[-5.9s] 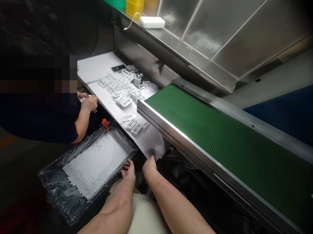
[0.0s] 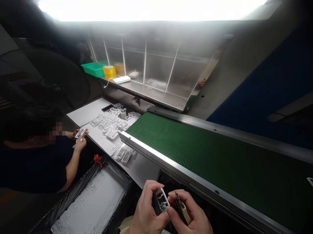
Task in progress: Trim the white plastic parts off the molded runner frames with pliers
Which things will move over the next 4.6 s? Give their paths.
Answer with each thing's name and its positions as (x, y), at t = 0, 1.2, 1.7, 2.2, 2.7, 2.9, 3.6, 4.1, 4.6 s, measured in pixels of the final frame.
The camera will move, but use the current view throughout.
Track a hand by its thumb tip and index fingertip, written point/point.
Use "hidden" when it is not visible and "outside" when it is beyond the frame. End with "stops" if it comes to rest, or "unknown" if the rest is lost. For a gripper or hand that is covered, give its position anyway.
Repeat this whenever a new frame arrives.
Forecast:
small cutting pliers with tan handles: (181, 207) (179, 213) (173, 199) (183, 211) (179, 212) (173, 210) (176, 205) (166, 211) (164, 206)
white molded plastic frame: (162, 201) (158, 213) (154, 202) (154, 205) (157, 210) (153, 210) (146, 202) stops
left hand: (169, 208)/(163, 190) (151, 210)/(160, 207) (157, 212)/(148, 186) (158, 213)/(154, 191) (155, 218)/(156, 194) (155, 225)/(153, 193) (148, 210)/(150, 186) (146, 209)/(149, 185) (146, 208)/(149, 184)
right hand: (167, 204)/(167, 198) (165, 212)/(166, 206) (166, 203)/(164, 199) (167, 214)/(168, 206) (161, 213)/(162, 206) (160, 215)/(160, 206) (164, 209)/(161, 197) (161, 212)/(159, 196) (162, 206)/(159, 193)

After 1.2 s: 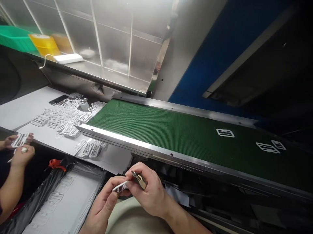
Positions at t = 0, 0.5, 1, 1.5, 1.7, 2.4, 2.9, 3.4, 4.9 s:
small cutting pliers with tan handles: (139, 179) (136, 170) (142, 177) (138, 179) (132, 180) (136, 175) (130, 182) (127, 180) (125, 186)
white molded plastic frame: (121, 187) (118, 180) (120, 182) (120, 185) (116, 187) (110, 183) (110, 183) (109, 182) (110, 190)
left hand: (114, 188)/(126, 181) (120, 187)/(112, 169) (124, 188)/(120, 171) (120, 192)/(120, 173) (121, 198)/(118, 173) (113, 189)/(114, 168) (111, 190)/(113, 167) (111, 188)/(112, 166) (104, 189)/(117, 187)
right hand: (127, 184)/(128, 179) (128, 176)/(130, 174) (128, 184)/(129, 178) (121, 186)/(122, 180) (121, 189)/(121, 181) (126, 182)/(122, 174) (125, 185)/(122, 173) (126, 180)/(122, 171) (121, 193)/(124, 177)

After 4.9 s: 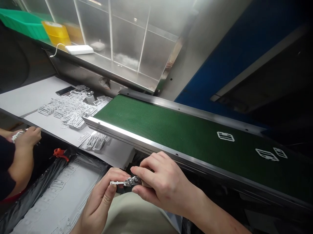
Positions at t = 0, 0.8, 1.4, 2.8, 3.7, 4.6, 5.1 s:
small cutting pliers with tan handles: (135, 181) (134, 185) (139, 178) (131, 196) (124, 165) (123, 160) (119, 160)
white molded plastic frame: (118, 183) (119, 186) (120, 183) (101, 167) (88, 178) (93, 169) (94, 165)
left hand: (113, 182)/(125, 181) (112, 186)/(125, 186) (112, 182)/(124, 183) (94, 171)/(106, 166) (75, 182)/(94, 176) (90, 170)/(86, 172) (92, 164)/(93, 166)
right hand: (132, 187)/(133, 172) (129, 189)/(132, 178) (137, 182)/(137, 165) (129, 202)/(122, 200) (111, 170)/(111, 170) (111, 161)/(112, 163) (105, 163)/(109, 164)

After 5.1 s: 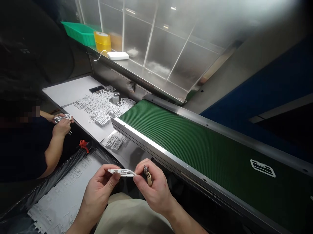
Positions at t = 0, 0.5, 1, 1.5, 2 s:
small cutting pliers with tan handles: (148, 175) (149, 167) (137, 172) (147, 165) (159, 169)
white molded plastic frame: (121, 172) (123, 170) (121, 175) (122, 168) (128, 182)
left hand: (119, 171)/(117, 171) (113, 177)/(110, 174) (116, 185)/(109, 169) (112, 174)/(106, 164) (123, 183)/(129, 182)
right hand: (135, 175)/(137, 177) (138, 165)/(140, 171) (128, 174)/(130, 179) (137, 165)/(138, 173) (146, 172)/(144, 171)

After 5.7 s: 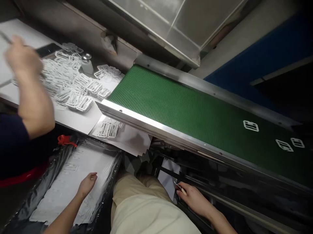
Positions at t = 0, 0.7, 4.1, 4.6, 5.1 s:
small cutting pliers with tan handles: (180, 188) (181, 197) hidden outside hidden
right hand: (178, 190)/(176, 191) (177, 198)/(175, 200) unknown

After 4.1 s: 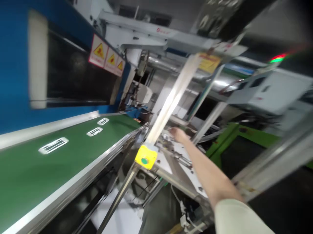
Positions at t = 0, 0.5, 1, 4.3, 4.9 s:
white molded plastic frame: hidden outside (177, 142) hidden hidden
white molded plastic frame: (54, 146) (54, 146) (54, 146) outside outside
right hand: (170, 131)/(172, 129) outside (174, 152)/(174, 141) outside outside

